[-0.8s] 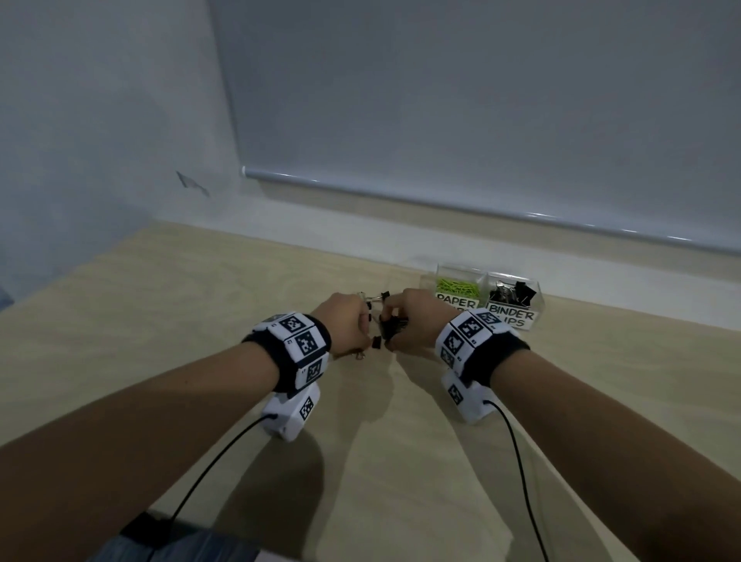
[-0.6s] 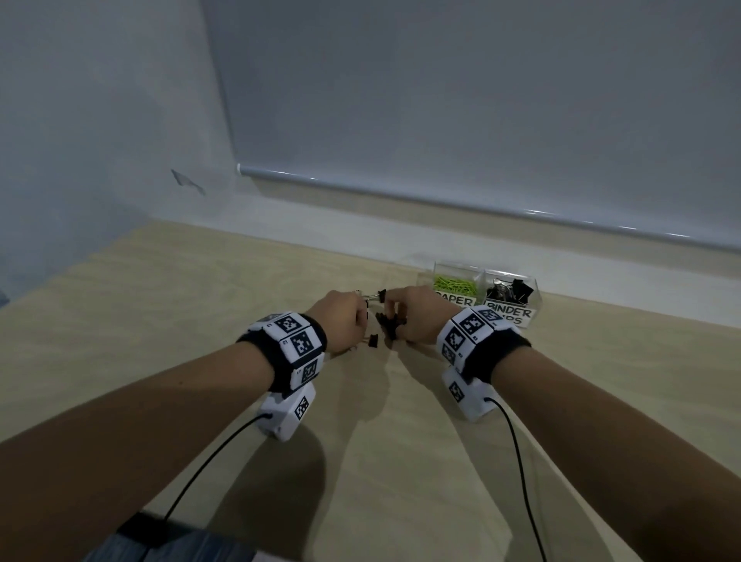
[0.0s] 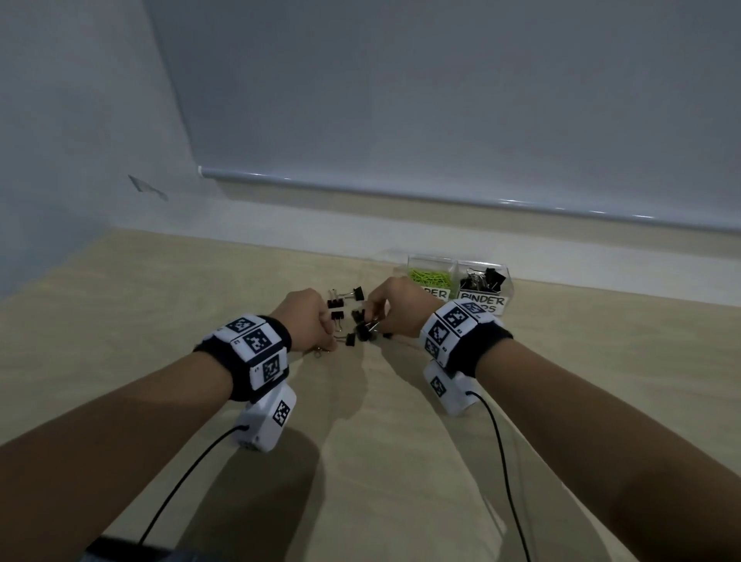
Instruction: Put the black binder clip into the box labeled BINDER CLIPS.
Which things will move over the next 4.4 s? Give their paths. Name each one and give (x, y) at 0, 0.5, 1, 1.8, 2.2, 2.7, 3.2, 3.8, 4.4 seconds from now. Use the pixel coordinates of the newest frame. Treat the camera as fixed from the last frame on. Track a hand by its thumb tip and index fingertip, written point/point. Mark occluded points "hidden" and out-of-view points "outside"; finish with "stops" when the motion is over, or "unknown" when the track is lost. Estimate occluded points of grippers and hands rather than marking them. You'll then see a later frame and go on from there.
black binder clip: (366, 331) (492, 275) hidden hidden hidden hidden hidden hidden hidden
black binder clip: (358, 315) hidden hidden (358, 313) (362, 303) (503, 249) (498, 272) hidden hidden
black binder clip: (388, 335) (388, 335) (388, 335) (388, 335) (388, 335) hidden hidden hidden (442, 304)
left hand: (335, 345)/(330, 338) (472, 272)/(470, 267) (448, 262)/(441, 245) (339, 319)/(342, 311) (343, 306)/(347, 303) (463, 254)/(463, 249) (487, 272)/(485, 262) (367, 345)/(360, 335) (363, 303)/(367, 307)
right hand: (380, 323)/(369, 322) (505, 262)/(497, 263) (483, 257)/(477, 248) (368, 320)/(360, 316) (373, 327)/(374, 315) (504, 256)/(508, 249) (499, 279)/(502, 273) (412, 305)/(397, 303) (446, 306)/(434, 302)

